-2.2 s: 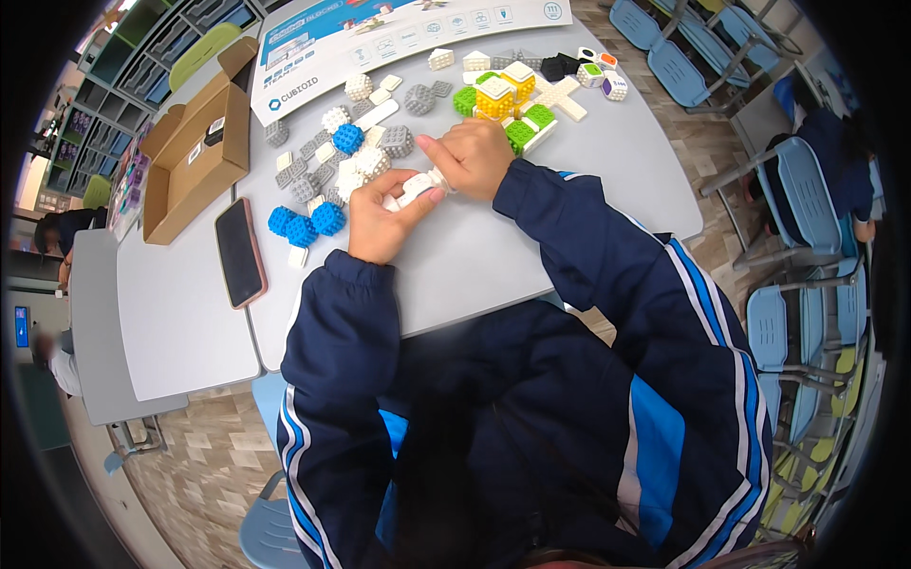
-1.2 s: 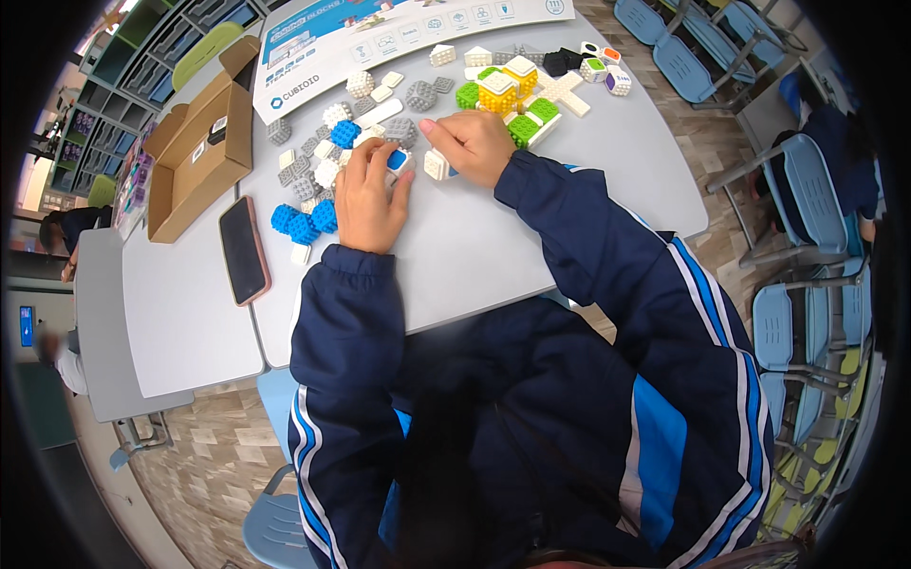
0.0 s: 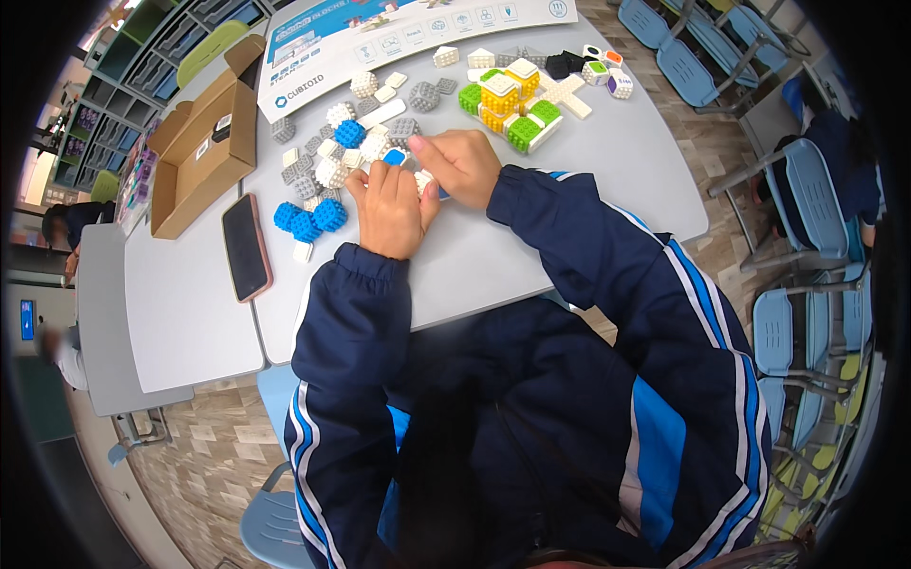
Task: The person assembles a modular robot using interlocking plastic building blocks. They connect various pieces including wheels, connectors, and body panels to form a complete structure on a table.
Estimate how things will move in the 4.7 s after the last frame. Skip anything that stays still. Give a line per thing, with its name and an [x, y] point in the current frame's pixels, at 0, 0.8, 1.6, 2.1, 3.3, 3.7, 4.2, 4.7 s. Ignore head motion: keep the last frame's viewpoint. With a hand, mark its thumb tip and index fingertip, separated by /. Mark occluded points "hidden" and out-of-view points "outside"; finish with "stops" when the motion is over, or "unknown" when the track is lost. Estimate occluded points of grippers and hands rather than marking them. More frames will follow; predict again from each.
green, yellow and white block assembly: [511, 110] [511, 110] [511, 110] [511, 110] [500, 101] [465, 195] [463, 227] [463, 227]
yellow studded cube: [500, 94] [500, 94] [500, 94] [500, 94] [495, 83] [444, 175] [429, 203] [428, 202]
yellow studded cube: [521, 78] [521, 78] [521, 78] [521, 78] [519, 72] [473, 165] [465, 189] [464, 189]
white cube with bright blue face: [396, 158] [396, 158] [392, 159] [388, 142] [370, 115] stops
white cube with dark blue face: [430, 184] [440, 187] hidden hidden [408, 98] stops
white square connector plate: [500, 85] [500, 85] [500, 85] [500, 85] [497, 72] [441, 160] [430, 195] [428, 196]
cluster of three blue studded cubes: [307, 222] [307, 222] [303, 223] [300, 218] [282, 221] stops
single blue studded cube: [349, 134] [349, 134] [349, 130] [335, 131] [310, 144] stops
left hand: [433, 187]/[412, 194] [391, 177]/[393, 195] [381, 155]/[352, 130] [396, 137]/[380, 104] [439, 169]/[448, 140] [457, 183]/[434, 125] [472, 224]/[467, 170] [471, 219]/[471, 174]
right hand: [412, 147]/[424, 167] [414, 147]/[430, 166] [394, 132]/[402, 122] [388, 118]/[388, 102] [490, 79]/[497, 46] [431, 177]/[447, 145] [421, 217]/[431, 184] [416, 221]/[434, 187]

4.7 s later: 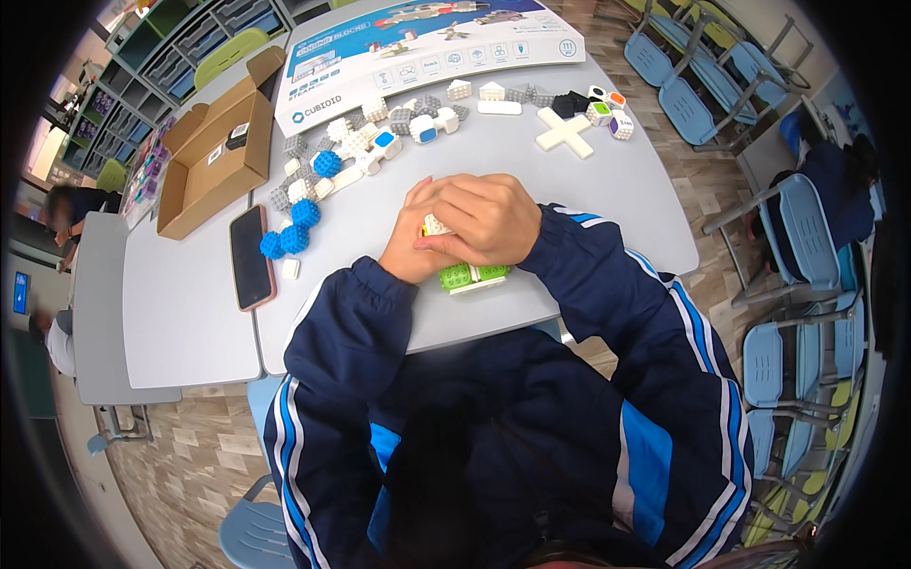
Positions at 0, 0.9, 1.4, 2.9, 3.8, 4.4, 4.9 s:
green, yellow and white block assembly: [465, 256] [463, 242] [455, 235] [452, 257] [453, 250] [467, 257] [463, 254]
white square connector plate: [436, 225] hidden hidden [493, 122] stops
left hand: [473, 249]/[476, 207] [468, 241]/[466, 206] [461, 230]/[449, 193] [462, 256]/[466, 214] [457, 243]/[450, 211] [472, 246]/[460, 223] [475, 249]/[459, 224]
right hand: [423, 247]/[442, 217] [476, 124]/[486, 119] [459, 167]/[455, 146] [453, 248]/[455, 212] [440, 238]/[445, 208] [437, 237]/[455, 220] [436, 231]/[445, 224]

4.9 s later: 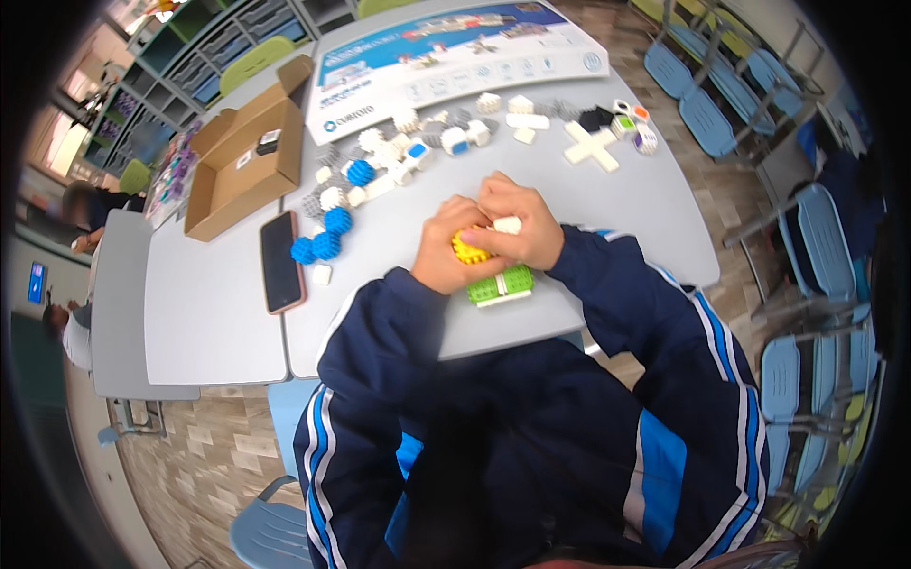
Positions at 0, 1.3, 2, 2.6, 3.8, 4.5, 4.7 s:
green, yellow and white block assembly: [494, 265] [502, 256] [486, 242] [467, 234] [483, 258] [485, 248] [486, 247]
yellow studded cube: [471, 246] [483, 236] [461, 225] [435, 212] [456, 230] [457, 218] [456, 218]
yellow studded cube: [504, 236] [518, 228] [496, 210] [471, 196] [490, 222] [489, 210] [489, 209]
white square connector plate: [507, 226] [540, 151] [505, 158] stops
white square connector plate: hidden [501, 231] [479, 218] [452, 203] hidden hidden hidden
left hand: [506, 260]/[491, 235] [518, 256]/[502, 225] [503, 235]/[483, 210] [463, 209]/[464, 194] [488, 260]/[465, 177] [495, 257]/[460, 168] [495, 255]/[459, 169]
right hand: [470, 241]/[479, 234] [515, 153]/[537, 145] [507, 165]/[506, 130] [477, 210]/[472, 182] [436, 258]/[449, 212] [434, 235]/[462, 209] [433, 236]/[464, 209]

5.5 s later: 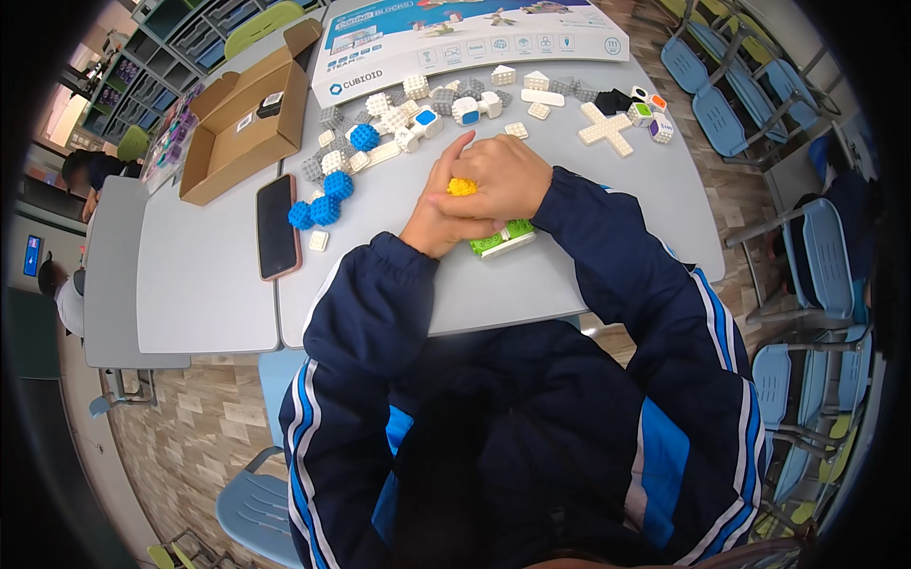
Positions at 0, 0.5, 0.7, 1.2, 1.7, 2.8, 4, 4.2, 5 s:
green, yellow and white block assembly: [491, 220] [492, 220] [494, 219] [493, 219] [493, 219] [460, 189] [381, 167] stops
yellow studded cube: [461, 188] [461, 186] [463, 186] [464, 186] [461, 184] [504, 119] [454, 174] [467, 185] [456, 144]
yellow studded cube: [495, 179] [495, 177] [497, 176] [497, 176] [495, 176] [517, 147] [486, 164] [487, 172] [499, 138]
white square connector plate: hidden hidden hidden hidden hidden [510, 134] [472, 168] [482, 177] [471, 160]
left hand: [498, 226]/[470, 135] [501, 225]/[473, 133] [503, 224]/[467, 126] [504, 223]/[465, 126] [503, 221]/[466, 127] [469, 202]/[438, 128] [470, 183]/[442, 147] [490, 196]/[463, 163] [465, 120]/[472, 148]
right hand: [440, 204]/[474, 183] [440, 202]/[473, 182] [441, 200]/[474, 182] [444, 200]/[475, 182] [442, 200]/[471, 181] [494, 85]/[489, 121] [485, 139]/[475, 154] [488, 144]/[479, 162] [475, 117]/[491, 132]

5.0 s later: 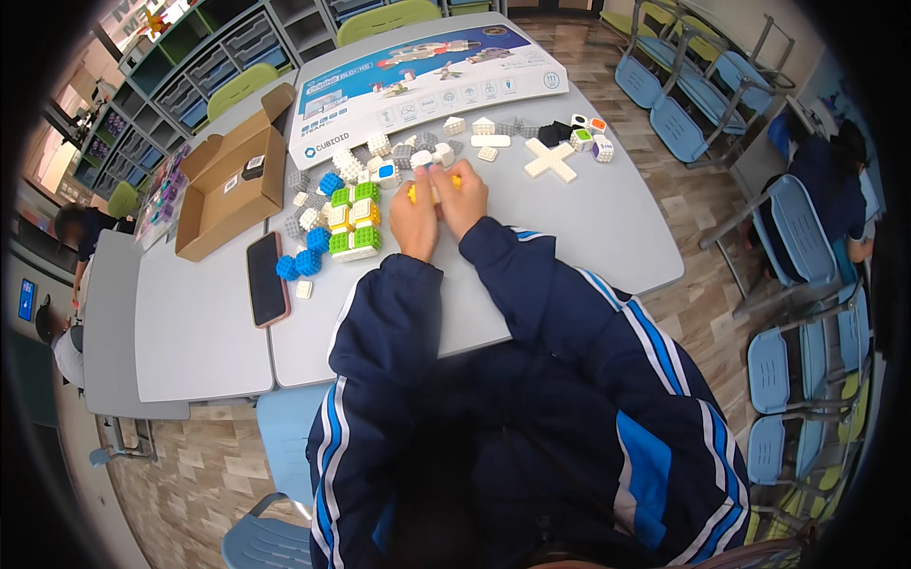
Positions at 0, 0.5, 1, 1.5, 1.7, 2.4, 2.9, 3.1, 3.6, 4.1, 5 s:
yellow studded cube: [416, 193] [405, 202] [405, 201] [402, 205] [403, 206] [404, 207] [406, 205] [409, 204] [407, 202] [394, 197] [402, 201]
yellow studded cube: [453, 184] [434, 196] [434, 197] [432, 200] [432, 200] [432, 199] [433, 199] [436, 197] [441, 187] [426, 203] [423, 216]
white square connector plate: [428, 206] [424, 199] [424, 198] [422, 201] [423, 202] [423, 202] [422, 201] [420, 201] [413, 198] [402, 193] hidden
left hand: [421, 171]/[431, 195] [410, 182]/[424, 197] [408, 183]/[423, 195] [406, 184]/[422, 198] [406, 185]/[419, 201] [404, 185]/[417, 201] [405, 185]/[418, 199] [399, 184]/[413, 197] [390, 182]/[407, 196] [371, 181]/[396, 191] [386, 185]/[404, 196]
right hand: [429, 167]/[445, 179] [425, 167]/[431, 188] [421, 168]/[429, 189] [419, 174]/[424, 192] [421, 173]/[424, 185] [420, 174]/[423, 187] [421, 173]/[424, 187] [430, 167]/[427, 182] [435, 159]/[430, 177] [395, 202]/[414, 205] [406, 187]/[411, 216]

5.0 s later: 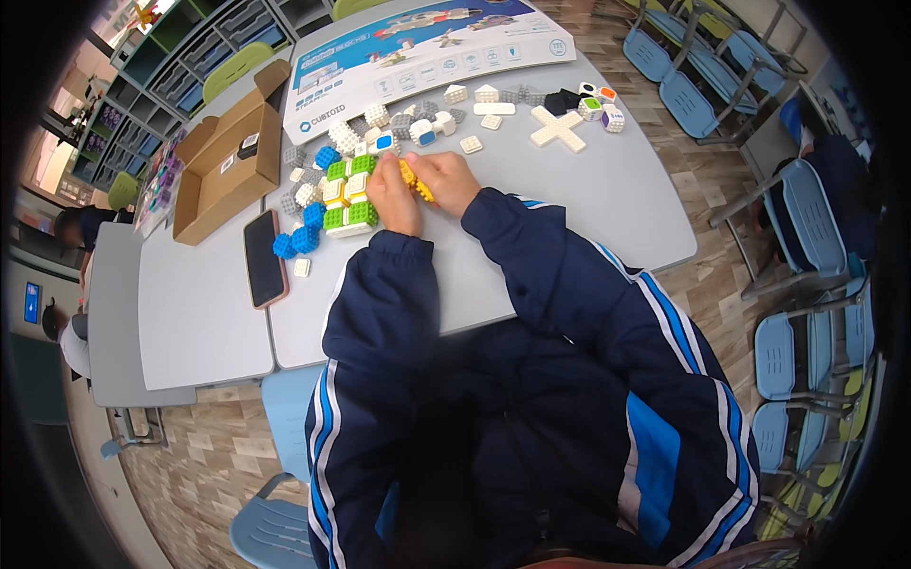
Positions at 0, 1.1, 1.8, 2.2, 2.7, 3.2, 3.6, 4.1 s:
green, yellow and white block assembly: [350, 195] [350, 195] [350, 195] [350, 195] [350, 195] [350, 195] [365, 201] [371, 201]
yellow studded cube: [404, 172] [400, 157] [430, 153] [418, 146] stops
yellow studded cube: [426, 188] [467, 133] [474, 120] stops
left hand: [386, 156]/[406, 167] [409, 149]/[398, 144] [439, 168]/[417, 139] [465, 401]/[460, 259] [447, 532]/[512, 437] [465, 538]/[524, 445] [462, 519]/[449, 400] [392, 237]/[339, 194]
right hand: [408, 157]/[414, 187] [442, 116]/[452, 127] [441, 138]/[449, 115] [445, 132]/[437, 106] [404, 192]/[382, 161] [410, 202]/[363, 197] [405, 206]/[375, 210] [382, 218]/[378, 190]

